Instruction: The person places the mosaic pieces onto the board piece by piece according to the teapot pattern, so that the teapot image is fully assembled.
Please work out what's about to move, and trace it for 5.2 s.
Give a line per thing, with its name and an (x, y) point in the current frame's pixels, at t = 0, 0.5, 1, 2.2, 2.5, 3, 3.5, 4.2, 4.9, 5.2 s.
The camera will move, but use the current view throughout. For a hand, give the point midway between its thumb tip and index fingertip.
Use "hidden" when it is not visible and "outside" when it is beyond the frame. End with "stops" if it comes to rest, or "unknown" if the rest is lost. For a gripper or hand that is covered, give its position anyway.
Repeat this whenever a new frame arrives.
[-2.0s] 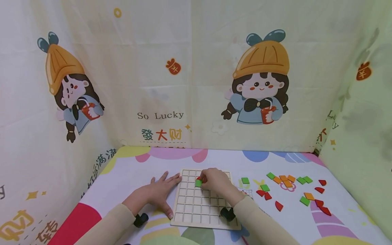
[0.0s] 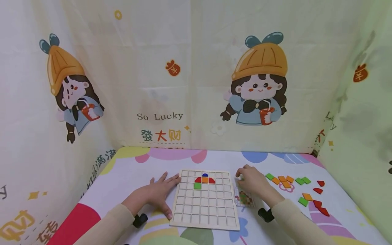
green square tile: (245, 181) (245, 181) (239, 181) (216, 184) (212, 185) stops
right hand: (239, 183) (244, 186) (237, 185) (213, 187) (210, 187) (210, 188) (215, 186) (251, 188) (267, 190) (263, 187)

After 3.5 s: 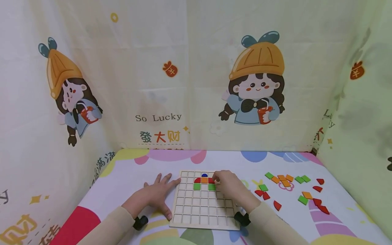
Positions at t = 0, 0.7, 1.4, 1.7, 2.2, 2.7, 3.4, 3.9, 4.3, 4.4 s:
green square tile: (263, 188) (263, 188) (263, 188) (260, 187) (239, 179) (215, 179) (205, 183) (204, 186) stops
right hand: (214, 186) (251, 187) (266, 189) (262, 186) (241, 179) (217, 180) (205, 183) (206, 186) (229, 183) (234, 185)

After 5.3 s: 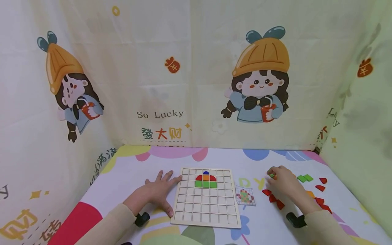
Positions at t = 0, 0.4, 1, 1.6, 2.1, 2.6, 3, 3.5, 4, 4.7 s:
green square tile: (272, 176) (271, 174) (262, 184) (259, 187) (257, 188) stops
orange square tile: hidden hidden hidden (245, 181) (211, 182) (198, 184) (197, 190) stops
right hand: (270, 182) (274, 178) (264, 189) (240, 183) (204, 185) (192, 189) (199, 198) (213, 204) (257, 185) (257, 194)

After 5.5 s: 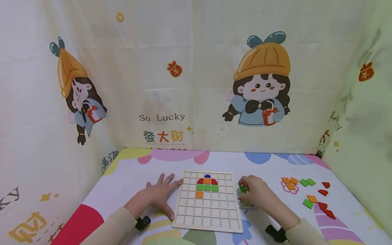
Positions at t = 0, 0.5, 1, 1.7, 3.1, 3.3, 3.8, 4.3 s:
green square tile: (243, 189) (212, 190) (207, 194) stops
orange square tile: (294, 181) (294, 181) (294, 181) (294, 181) (287, 183) (285, 185) (278, 188) (265, 190)
orange square tile: (286, 180) (286, 180) (286, 180) (286, 180) (279, 182) (275, 183) stops
right hand: (240, 194) (210, 195) (206, 197) (216, 197) (287, 188) (284, 192) (277, 195) (267, 193)

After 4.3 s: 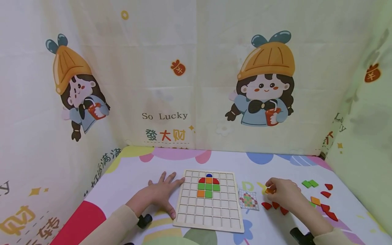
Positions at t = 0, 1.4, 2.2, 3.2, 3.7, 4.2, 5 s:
orange square tile: (267, 191) (217, 193) stops
right hand: (269, 194) (216, 196) (216, 199) (263, 197) unknown

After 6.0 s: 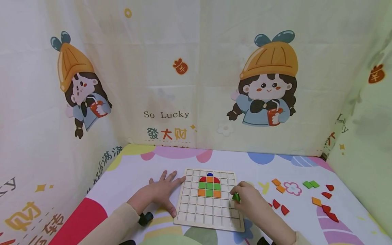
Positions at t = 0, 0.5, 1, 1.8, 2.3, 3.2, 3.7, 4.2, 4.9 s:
green square tile: (236, 197) (213, 198) (199, 199) stops
right hand: (234, 203) (210, 204) (195, 206) (201, 206) (200, 205) (217, 205) (255, 197) (284, 198) (283, 200)

